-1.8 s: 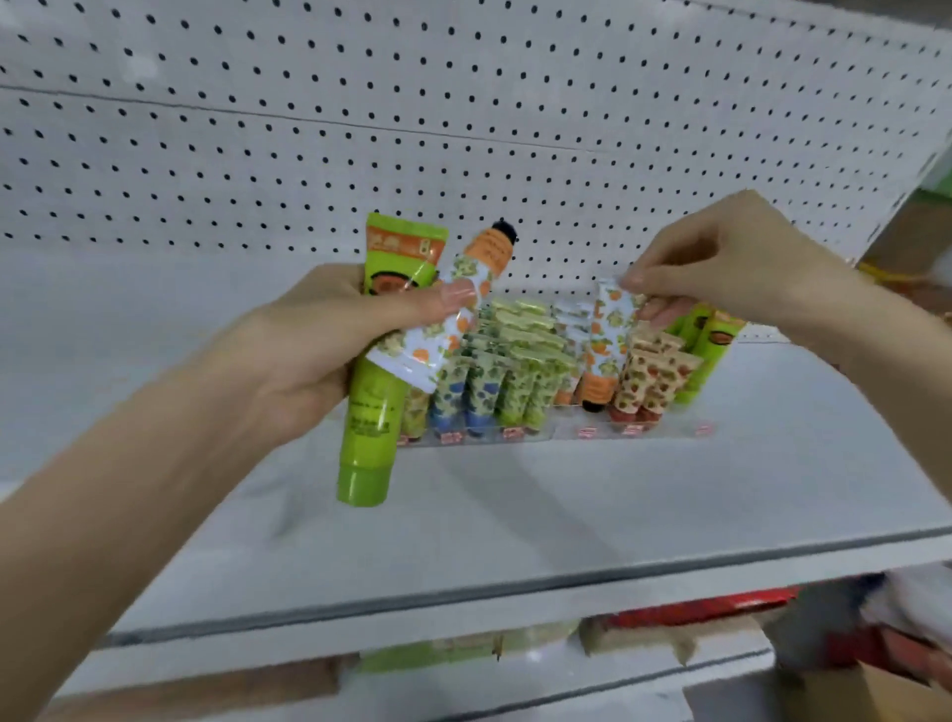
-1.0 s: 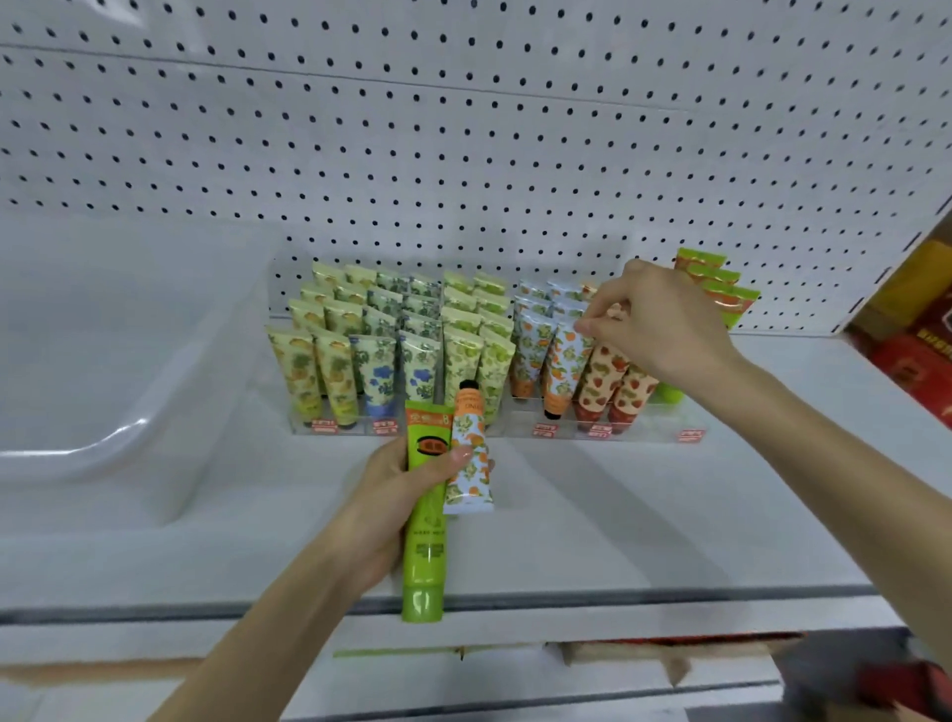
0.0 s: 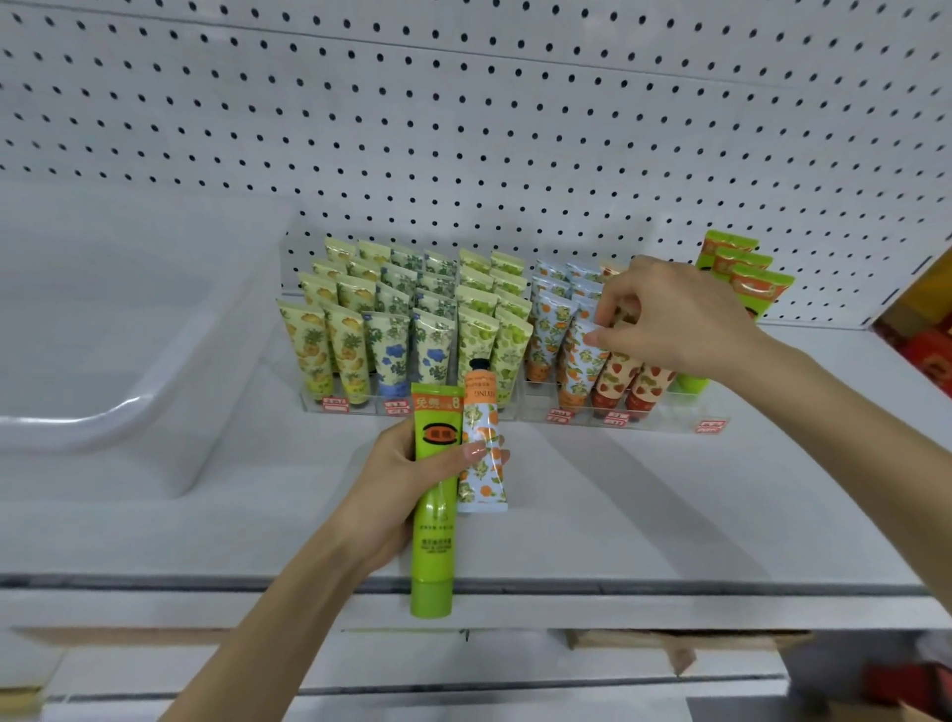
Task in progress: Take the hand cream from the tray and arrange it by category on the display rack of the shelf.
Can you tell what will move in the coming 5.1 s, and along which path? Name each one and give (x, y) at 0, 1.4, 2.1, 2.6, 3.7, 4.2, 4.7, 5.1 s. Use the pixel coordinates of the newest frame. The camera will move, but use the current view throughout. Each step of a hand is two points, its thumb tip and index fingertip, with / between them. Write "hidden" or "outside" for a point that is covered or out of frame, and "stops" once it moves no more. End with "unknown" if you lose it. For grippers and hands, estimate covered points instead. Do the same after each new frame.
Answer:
light blue orange-print hand cream tube: (480, 439) (565, 368) (546, 363) stops
large lime green hand cream tube: (434, 500) (422, 484) (417, 432) (434, 462) (440, 461) (572, 474) (847, 347) (796, 342)
left hand: (482, 451)/(486, 421) (445, 409)/(452, 390) (458, 422)/(440, 336) (464, 446)/(447, 405) (465, 441)/(467, 403) (585, 434)/(600, 403) (732, 490)/(688, 440) (734, 495)/(687, 434)
right hand: (581, 327)/(597, 320) (627, 342)/(623, 353) (556, 319)/(563, 334) (557, 313)/(565, 319) (495, 486)/(497, 488) (556, 517)/(556, 510) (784, 386)/(792, 367) (749, 374)/(758, 352)

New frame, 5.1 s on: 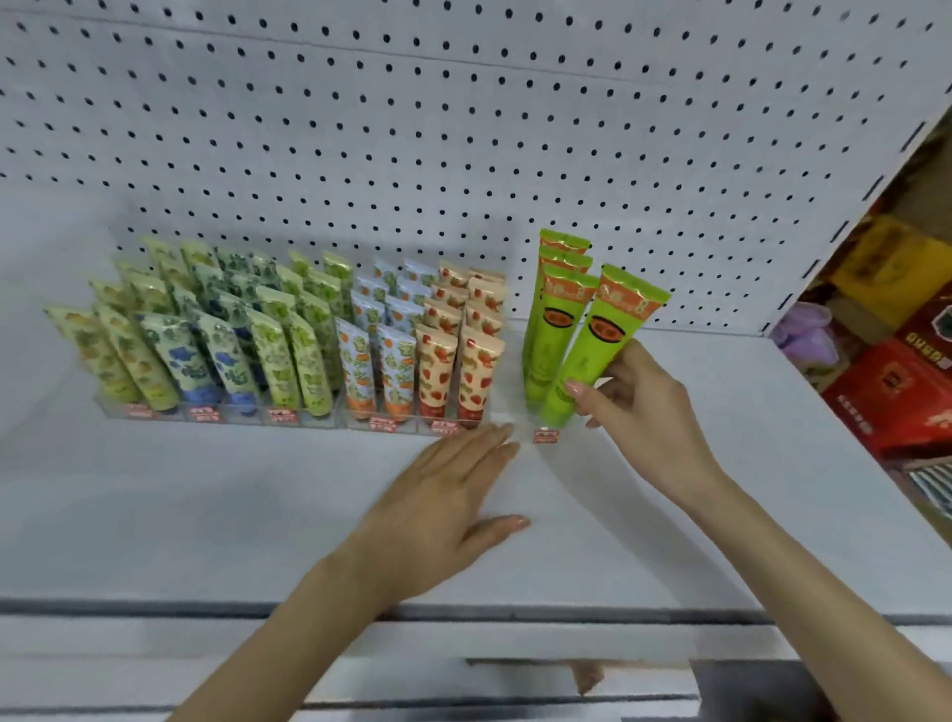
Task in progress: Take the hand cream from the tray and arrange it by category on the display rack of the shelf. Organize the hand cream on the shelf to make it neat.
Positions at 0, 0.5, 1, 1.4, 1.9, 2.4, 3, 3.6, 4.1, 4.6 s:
large lime green hand cream tube: (598, 347) (578, 362) (565, 359) (562, 361) (524, 359) stops
left hand: (529, 511)/(512, 445) (529, 511)/(514, 445) (525, 508)/(515, 447) (510, 498)/(508, 445) (173, 424)/(187, 396) (93, 434)/(80, 358) (106, 426)/(115, 360) (94, 423)/(122, 365) (81, 414)/(113, 353) (94, 366)/(93, 317)
right hand: (567, 381)/(582, 358) (550, 396)/(568, 363) (547, 394)/(567, 376) (555, 394)/(582, 366) (439, 266)/(448, 236) (51, 274)/(79, 261) (48, 303)/(77, 305) (23, 282)/(68, 274) (97, 300)/(122, 309) (94, 233)/(107, 237)

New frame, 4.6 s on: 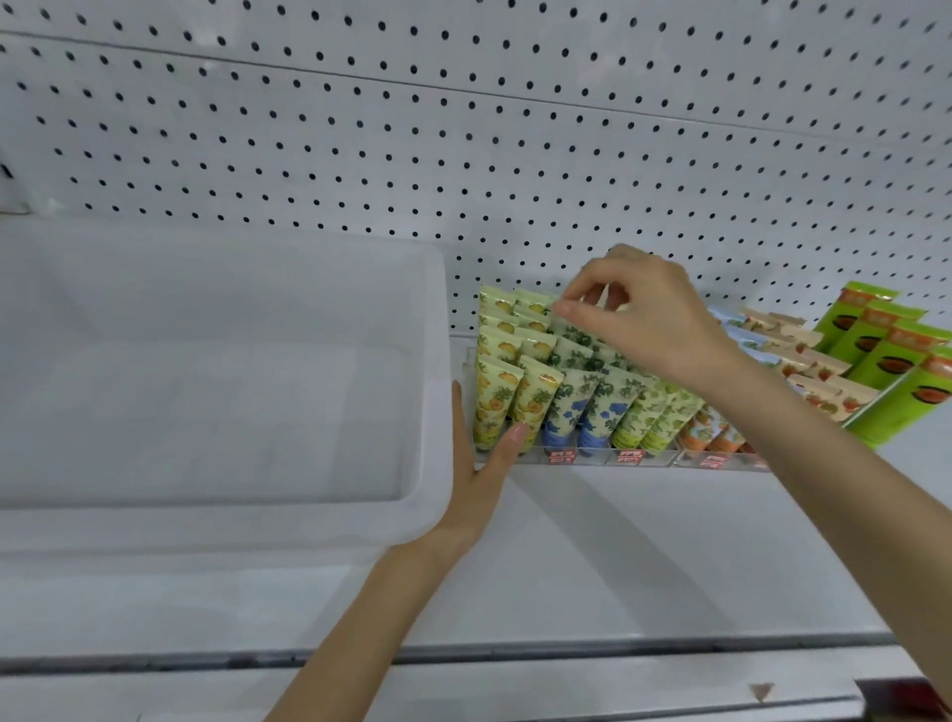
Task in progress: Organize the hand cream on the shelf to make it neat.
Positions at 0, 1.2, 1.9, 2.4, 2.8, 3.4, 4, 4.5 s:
left hand: (521, 422)/(455, 369) (526, 423)/(489, 369) (523, 425)/(491, 369) (521, 429)/(493, 374) (545, 409)/(471, 364) (540, 435)/(517, 381) (544, 437)/(510, 372) (543, 440)/(498, 369)
right hand: (549, 302)/(559, 306) (518, 285)/(534, 292) (522, 332)/(539, 337) (524, 331)/(545, 342) (576, 316)/(589, 325) (566, 377)/(579, 380) (583, 371)/(595, 366) (621, 377)/(635, 382)

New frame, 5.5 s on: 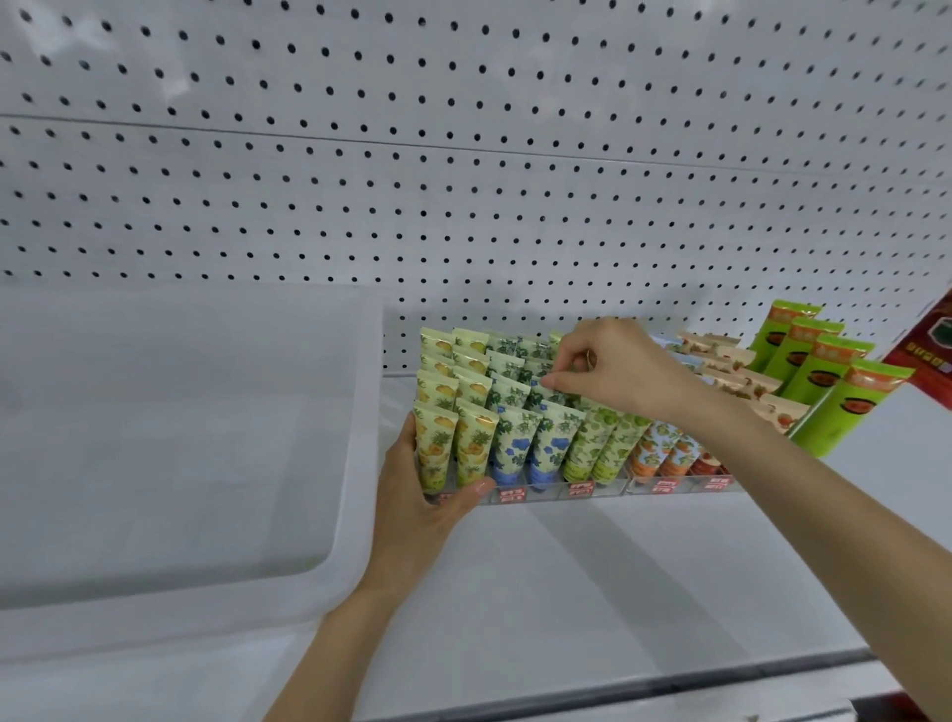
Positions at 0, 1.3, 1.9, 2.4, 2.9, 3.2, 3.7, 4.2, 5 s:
left hand: (488, 481)/(455, 417) (485, 482)/(455, 419) (488, 482)/(455, 422) (486, 482)/(459, 424) (529, 492)/(457, 420) (505, 496)/(445, 419) (508, 497)/(437, 413) (502, 496)/(432, 413) (492, 496)/(429, 414)
right hand: (539, 379)/(558, 387) (537, 349)/(550, 356) (534, 353)/(548, 356) (593, 319)/(595, 324) (626, 373)/(630, 372) (602, 378)/(605, 375) (584, 375)/(599, 383) (595, 361)/(602, 358) (592, 404)/(615, 413)

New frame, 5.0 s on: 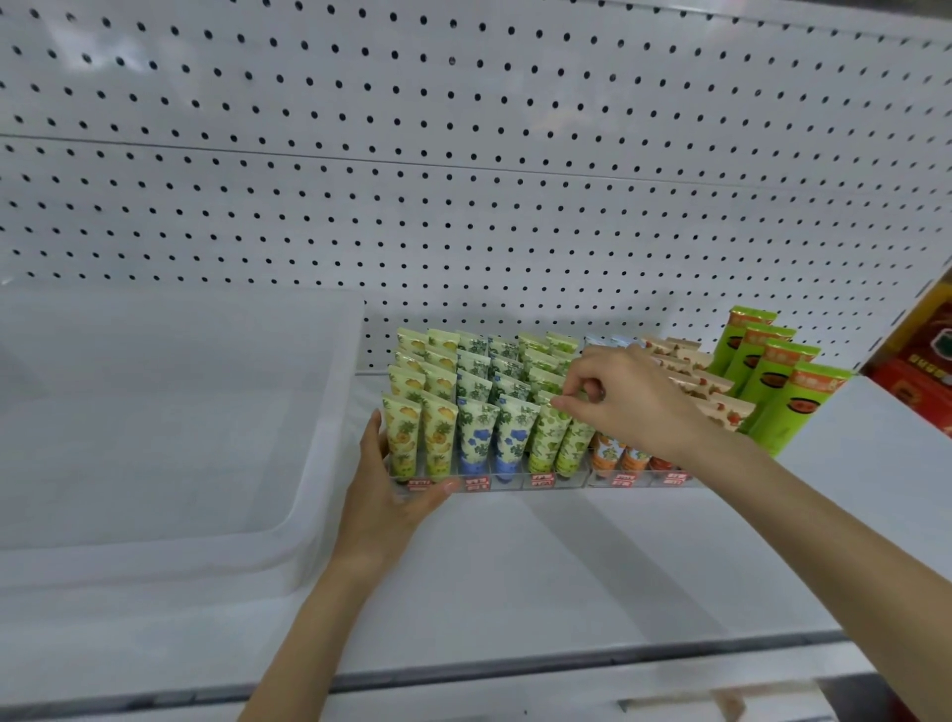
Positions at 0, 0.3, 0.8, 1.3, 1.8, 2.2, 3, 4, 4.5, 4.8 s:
left hand: (456, 482)/(401, 406) (458, 482)/(407, 409) (470, 482)/(414, 412) (451, 481)/(409, 423) (432, 532)/(369, 478) (619, 541)/(591, 513) (621, 540)/(584, 496) (625, 537)/(586, 482) stops
right hand: (548, 398)/(569, 407) (560, 389)/(573, 393) (585, 397)/(600, 399) (586, 393)/(605, 404) (654, 338)/(661, 345) (682, 368)/(688, 370) (641, 344)/(644, 345) (589, 337)/(601, 341) (602, 346)/(614, 352) (595, 352)/(613, 358)

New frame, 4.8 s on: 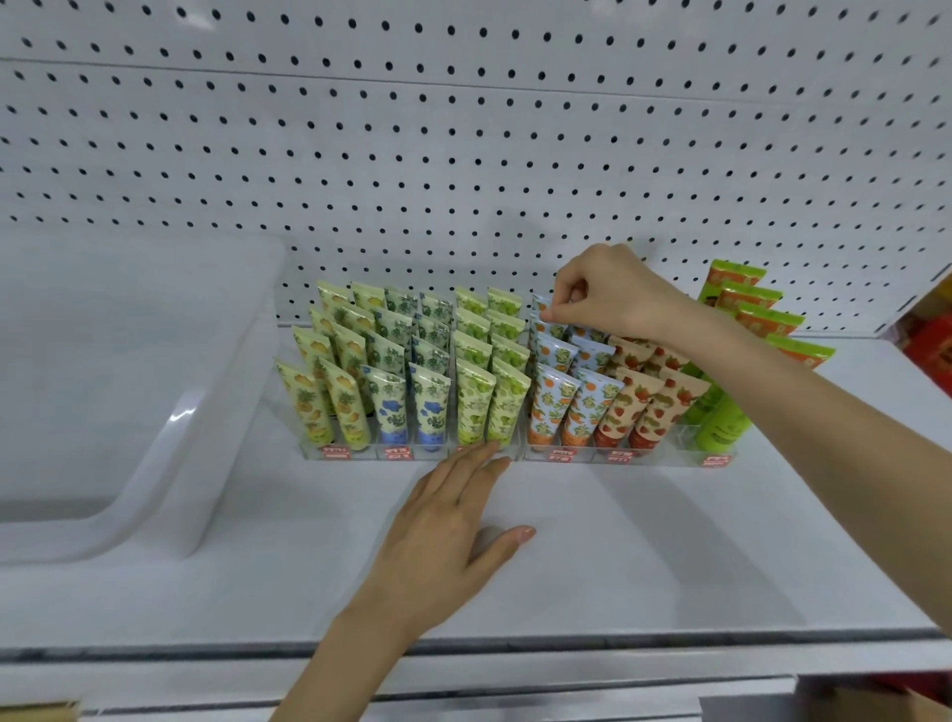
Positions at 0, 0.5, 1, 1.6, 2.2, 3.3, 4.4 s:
left hand: (528, 523)/(510, 456) (528, 523)/(510, 456) (528, 521)/(511, 454) (528, 522)/(509, 455) (601, 535)/(576, 477) (638, 526)/(606, 468) (634, 525)/(605, 468)
right hand: (539, 312)/(558, 320) (565, 263)/(576, 268) (574, 321)/(589, 322) (576, 319)/(597, 324) (634, 318)/(643, 319) (659, 338)/(683, 338) (658, 314)/(674, 311)

